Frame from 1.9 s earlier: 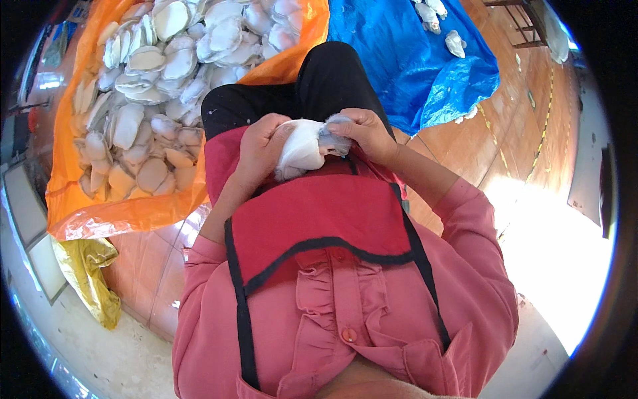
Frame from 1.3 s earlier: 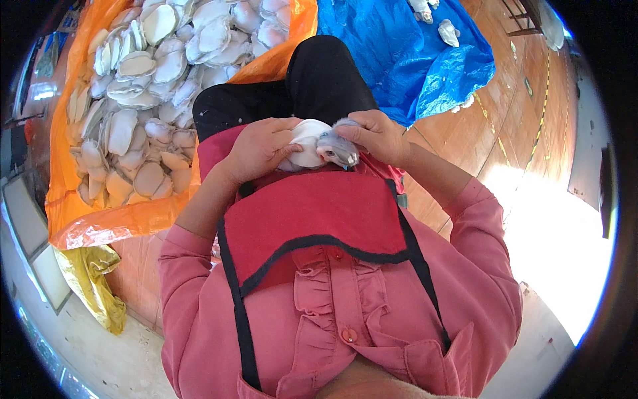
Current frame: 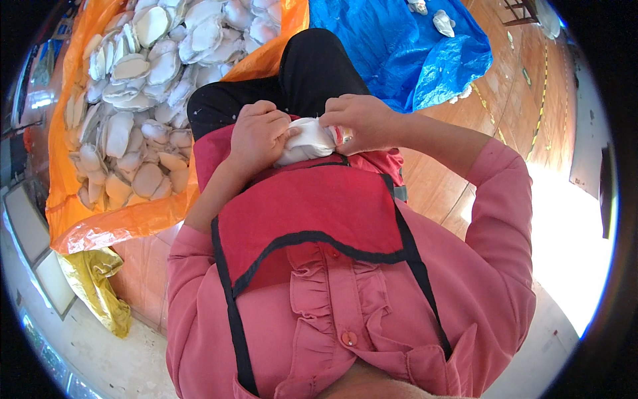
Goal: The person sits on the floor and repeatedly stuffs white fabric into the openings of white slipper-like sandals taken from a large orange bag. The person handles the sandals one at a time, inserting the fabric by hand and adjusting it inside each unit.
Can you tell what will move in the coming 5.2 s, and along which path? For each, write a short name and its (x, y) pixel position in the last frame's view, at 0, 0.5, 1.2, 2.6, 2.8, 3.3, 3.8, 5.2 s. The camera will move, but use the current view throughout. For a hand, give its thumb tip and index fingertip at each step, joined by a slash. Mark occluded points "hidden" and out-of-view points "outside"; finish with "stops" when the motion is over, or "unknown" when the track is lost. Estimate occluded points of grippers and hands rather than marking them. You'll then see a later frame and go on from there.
white and grey plush doll shell: (310, 140) (318, 137) (311, 132) (303, 132) (301, 135) (300, 140) (298, 139) (310, 126)
left hand: (299, 132)/(287, 129) (281, 147)/(270, 144) (296, 135)/(295, 124) (290, 133)/(288, 122) (288, 134)/(283, 125) (294, 160)/(283, 135) (287, 159)/(279, 138) (285, 136)/(285, 137)
right hand: (343, 150)/(325, 127) (346, 149)/(338, 118) (312, 117)/(303, 89) (307, 135)/(297, 107) (299, 129)/(300, 110) (303, 141)/(305, 124) (290, 125)/(288, 112) (317, 102)/(312, 83)

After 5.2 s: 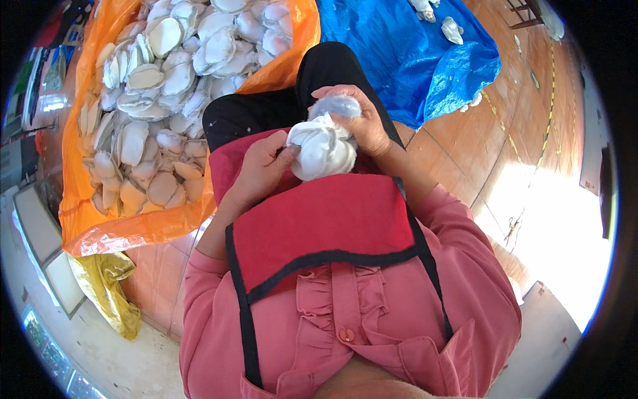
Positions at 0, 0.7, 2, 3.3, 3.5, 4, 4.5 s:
white and grey plush doll shell: (323, 140) (313, 155) (310, 131) (296, 141) (298, 139) (302, 136) (304, 149)
left hand: (299, 149)/(299, 149) (291, 154)/(282, 164) (306, 148)/(296, 128) (302, 172)/(310, 171) (296, 175)/(305, 170) (296, 162)/(294, 157) (277, 152)/(278, 153)
right hand: (330, 116)/(324, 97) (320, 153)/(312, 133) (321, 130)/(316, 104) (304, 129)/(308, 131) (309, 124)/(312, 131) (317, 117)/(311, 117) (320, 170)/(304, 134)

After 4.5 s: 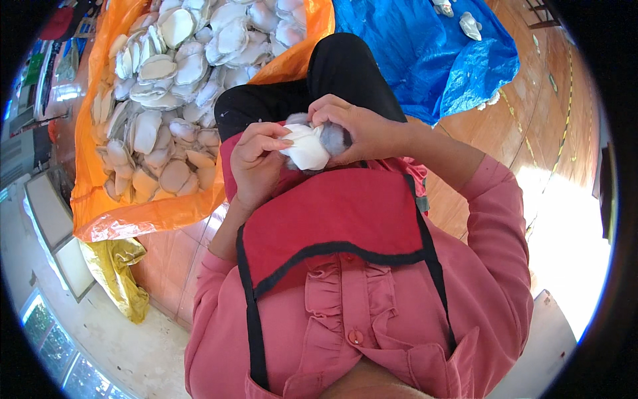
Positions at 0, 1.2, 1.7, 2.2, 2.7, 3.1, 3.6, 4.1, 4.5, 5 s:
white and grey plush doll shell: (313, 143) (297, 169) (294, 166) (295, 162) (298, 163) (299, 160) (285, 155) (292, 160) (294, 156) (302, 158)
left hand: (287, 144)/(286, 145) (293, 178)/(291, 157) (293, 173)/(286, 158) (287, 163)/(286, 151) (291, 175)/(287, 170) (286, 169)/(281, 159) (275, 138)/(272, 139) (277, 136)/(280, 140) (280, 137)/(274, 141) (285, 144)/(283, 144)
right hand: (330, 165)/(314, 127) (305, 162)/(295, 153) (299, 149)/(295, 148) (291, 137)/(295, 143) (286, 141)/(290, 149) (285, 137)/(287, 145) (287, 145)/(278, 132) (291, 157)/(282, 142) (292, 148)/(291, 136) (297, 143)/(292, 133)

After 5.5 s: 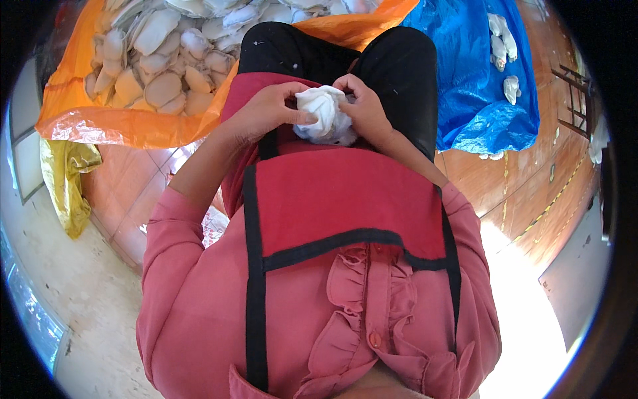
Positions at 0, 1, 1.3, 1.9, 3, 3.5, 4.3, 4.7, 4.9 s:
white and grey plush doll shell: (323, 115) (336, 117) (342, 121) (358, 101) (328, 112) (335, 109) (314, 78) (329, 87) (341, 99)
left hand: (316, 119)/(319, 99) (326, 120)/(323, 101) (330, 120)/(331, 111) (354, 130)/(355, 75) (321, 103)/(325, 79) (326, 107)/(338, 86) (284, 49)/(293, 43) (296, 71)/(322, 64) (318, 93)/(328, 81)
right hand: (334, 104)/(336, 92) (337, 113)/(340, 97) (338, 108)/(343, 98) (377, 99)/(378, 78) (352, 127)/(358, 117) (333, 124)/(340, 118) (346, 105)/(360, 90) (365, 71)/(376, 69) (370, 75)/(377, 72)

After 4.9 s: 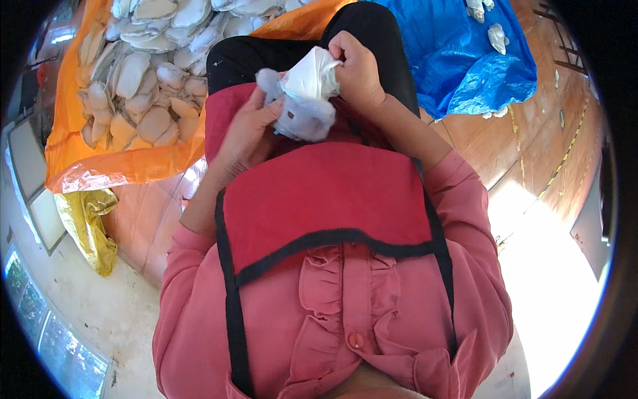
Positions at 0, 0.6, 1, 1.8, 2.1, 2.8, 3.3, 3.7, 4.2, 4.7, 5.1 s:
white and grey plush doll shell: (304, 95) (298, 107) (296, 111) (318, 88) (300, 99) (299, 100) (301, 102) (304, 91) (303, 90) (290, 90) (290, 112)
left hand: (275, 96)/(287, 81) (299, 113)/(296, 87) (287, 110)/(303, 86) (317, 121)/(295, 74) (290, 93)/(281, 74) (288, 80)/(280, 72) (283, 71)/(282, 66) (266, 70)/(269, 65) (294, 94)/(279, 69) (268, 65)/(264, 74) (292, 68)/(283, 76)
right hand: (329, 62)/(335, 56) (325, 98)/(310, 85) (331, 106)/(317, 97) (322, 72)/(327, 56) (304, 102)/(300, 60) (305, 92)/(299, 65) (312, 90)/(310, 78) (312, 74)/(307, 67) (307, 90)/(301, 80) (313, 86)/(312, 62) (301, 141)/(295, 124)

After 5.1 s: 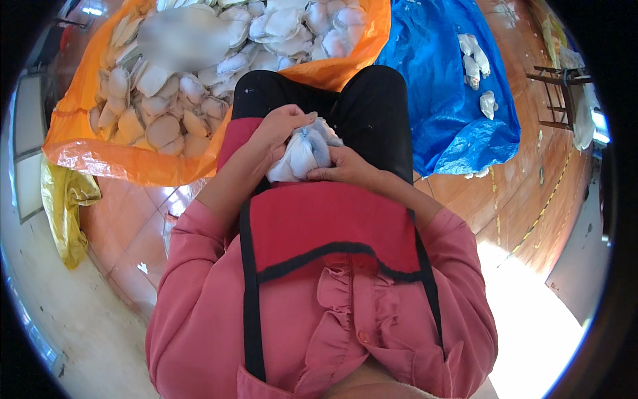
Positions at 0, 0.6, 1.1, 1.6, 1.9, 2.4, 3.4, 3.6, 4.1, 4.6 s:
white and grey plush doll shell: (305, 151) (327, 120) (331, 130) (341, 123) (340, 124) (343, 122) (329, 130) (337, 131) (285, 119) (297, 124)
left hand: (315, 113)/(306, 118) (295, 106)/(297, 85) (322, 132)/(317, 113) (336, 130)/(327, 102) (328, 126)/(325, 110) (327, 129)/(327, 115) (319, 135)/(313, 122) (325, 143)/(324, 128) (272, 120)/(271, 111) (289, 146)/(290, 135)
right hand: (311, 178)/(306, 163) (348, 128)/(327, 142) (341, 149)/(310, 141) (357, 128)/(322, 130) (362, 127)/(328, 131) (365, 127)/(334, 122) (352, 137)/(320, 152) (335, 141)/(315, 150) (340, 123)/(339, 117) (324, 134)/(320, 129)

